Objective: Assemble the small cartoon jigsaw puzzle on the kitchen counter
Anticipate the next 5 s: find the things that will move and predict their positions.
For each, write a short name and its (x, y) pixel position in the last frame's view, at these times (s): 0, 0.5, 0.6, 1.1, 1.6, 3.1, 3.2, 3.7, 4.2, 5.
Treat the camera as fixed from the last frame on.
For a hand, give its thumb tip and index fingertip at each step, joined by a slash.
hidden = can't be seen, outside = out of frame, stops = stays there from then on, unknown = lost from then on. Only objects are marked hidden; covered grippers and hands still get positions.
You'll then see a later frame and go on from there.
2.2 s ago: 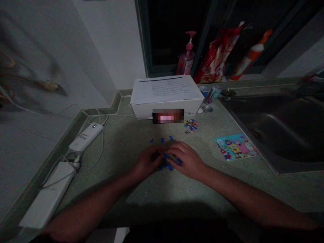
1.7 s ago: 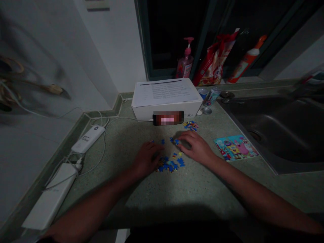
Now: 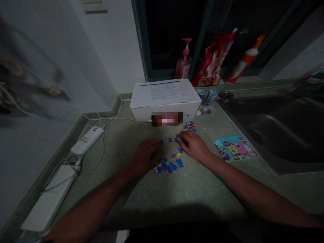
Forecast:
left hand: (159, 153)/(162, 147) (162, 143)/(165, 139) (163, 145)/(165, 141) (170, 143)/(170, 137) (170, 142)/(171, 137) (165, 143)/(167, 139) (165, 143)/(167, 138) (165, 143)/(167, 138) (165, 143)/(166, 138) (153, 142)/(157, 140)

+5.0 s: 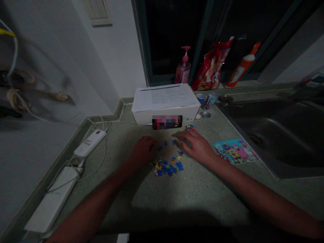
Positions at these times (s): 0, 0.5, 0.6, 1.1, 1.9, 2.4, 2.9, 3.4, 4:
left hand: (154, 145)/(157, 143) (157, 150)/(160, 147) (157, 150)/(160, 148) (158, 150)/(160, 148) (158, 151)/(160, 149) (159, 152)/(159, 151) (159, 153)/(161, 148) stops
right hand: (180, 142)/(175, 137) (179, 148)/(173, 146) stops

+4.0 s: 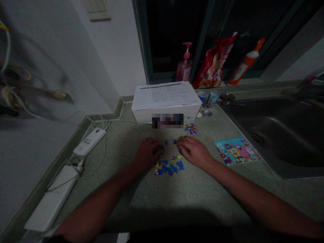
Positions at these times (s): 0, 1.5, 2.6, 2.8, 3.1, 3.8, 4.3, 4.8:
left hand: (161, 150)/(162, 147) (160, 150)/(162, 147) (150, 149)/(151, 149) (150, 150)/(150, 150) (154, 154)/(154, 154) (159, 156)/(163, 157) (158, 158)/(161, 160) (161, 160)/(165, 158)
right hand: (181, 146)/(175, 146) (181, 146)/(176, 146) (182, 146)/(176, 145) (181, 147)/(176, 146) (174, 154)/(171, 154) (167, 165)/(166, 161) (169, 163)/(169, 163) (172, 159)/(171, 160)

